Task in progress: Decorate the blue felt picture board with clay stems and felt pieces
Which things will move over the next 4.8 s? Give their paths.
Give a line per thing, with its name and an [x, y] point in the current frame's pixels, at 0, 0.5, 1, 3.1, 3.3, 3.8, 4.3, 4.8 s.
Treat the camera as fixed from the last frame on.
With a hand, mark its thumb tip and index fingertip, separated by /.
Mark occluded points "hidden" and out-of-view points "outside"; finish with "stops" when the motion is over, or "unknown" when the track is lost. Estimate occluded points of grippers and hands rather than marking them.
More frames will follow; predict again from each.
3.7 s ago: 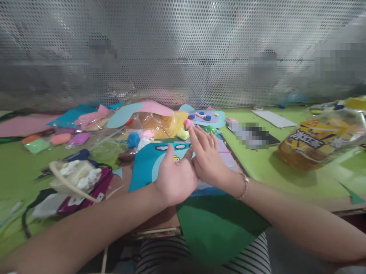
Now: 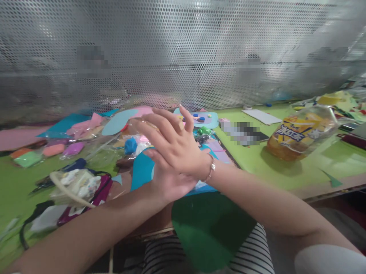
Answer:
thin dark clay strip: hidden hidden hidden hidden hidden [194, 169] [200, 166] [207, 156]
dark green felt sheet: [212, 226] [212, 226] [212, 221] [208, 199] stops
left hand: [184, 143]/[200, 140] [176, 149]/[203, 152] [166, 147]/[198, 148] [184, 149]/[197, 146] [178, 148]/[207, 151] [177, 150]/[206, 154] [175, 149]/[208, 154] [183, 150]/[200, 153]
right hand: [147, 150]/[132, 125] [168, 116]/[165, 111] [228, 255]/[201, 227] [153, 153]/[145, 130] [171, 127]/[157, 123] [177, 133]/[173, 138] [203, 164]/[197, 163] [212, 152]/[209, 152]

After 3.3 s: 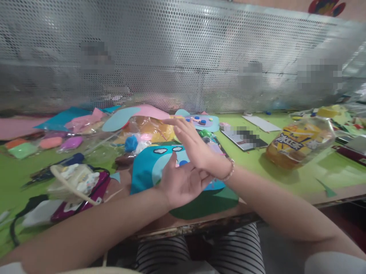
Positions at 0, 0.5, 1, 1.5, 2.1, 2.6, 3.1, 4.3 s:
thin dark clay strip: hidden [195, 171] [200, 169] [208, 158] [211, 169] [214, 174] stops
left hand: [180, 149]/[208, 153] [179, 152]/[207, 157] [177, 150]/[209, 156] [185, 151]/[201, 155] [212, 211]/[210, 188] [219, 217]/[213, 190] [214, 218]/[213, 190] [219, 219]/[213, 188]
right hand: [176, 128]/[162, 123] [180, 134]/[176, 139] [203, 166]/[198, 165] [213, 155]/[210, 155] [216, 167]/[212, 168] [218, 171]/[216, 172] stops

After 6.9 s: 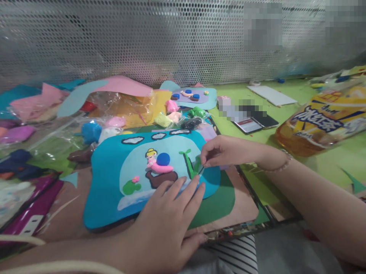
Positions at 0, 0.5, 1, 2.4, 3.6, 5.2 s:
right hand: [206, 166]/[205, 168] [205, 166]/[203, 167] [203, 164]/[201, 167] [207, 161]/[205, 166] [212, 156]/[211, 163] [213, 162]/[220, 170]

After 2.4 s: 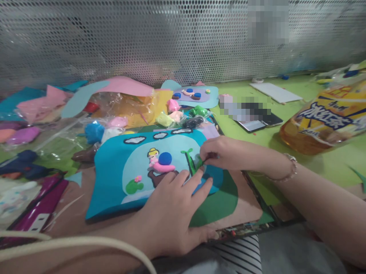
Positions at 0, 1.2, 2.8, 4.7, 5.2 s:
left hand: [220, 233]/[212, 182] [220, 227]/[212, 176] [219, 226]/[212, 176] [219, 225]/[212, 172] [220, 225]/[212, 172]
right hand: [209, 160]/[207, 165] [214, 156]/[213, 162] [216, 161]/[222, 169] unknown

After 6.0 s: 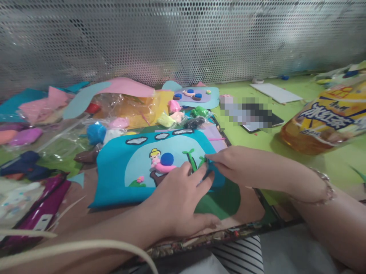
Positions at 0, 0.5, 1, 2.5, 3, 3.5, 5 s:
left hand: [223, 225]/[213, 174] [224, 225]/[213, 175] [225, 225]/[213, 175] [219, 220]/[211, 179] [209, 211]/[207, 191] [207, 208]/[202, 177] [209, 208]/[204, 175]
right hand: [223, 169]/[215, 171] [218, 159]/[213, 166] [217, 159]/[210, 166] [222, 171]/[212, 165] [223, 174]/[213, 168] [222, 199]/[221, 184] [224, 187]/[217, 182]

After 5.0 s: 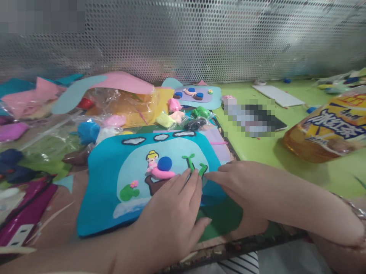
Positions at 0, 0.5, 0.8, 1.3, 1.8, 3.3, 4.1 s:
left hand: [210, 218]/[204, 181] [209, 217]/[203, 181] [210, 218]/[204, 181] [210, 217]/[204, 180] [209, 216]/[204, 183] [205, 218]/[193, 186] [203, 219]/[195, 186]
right hand: [225, 194]/[218, 189] [230, 183]/[220, 186] [228, 182]/[219, 185] [227, 184]/[219, 184] [227, 183]/[221, 185] [216, 154]/[204, 158] [217, 143]/[221, 146]

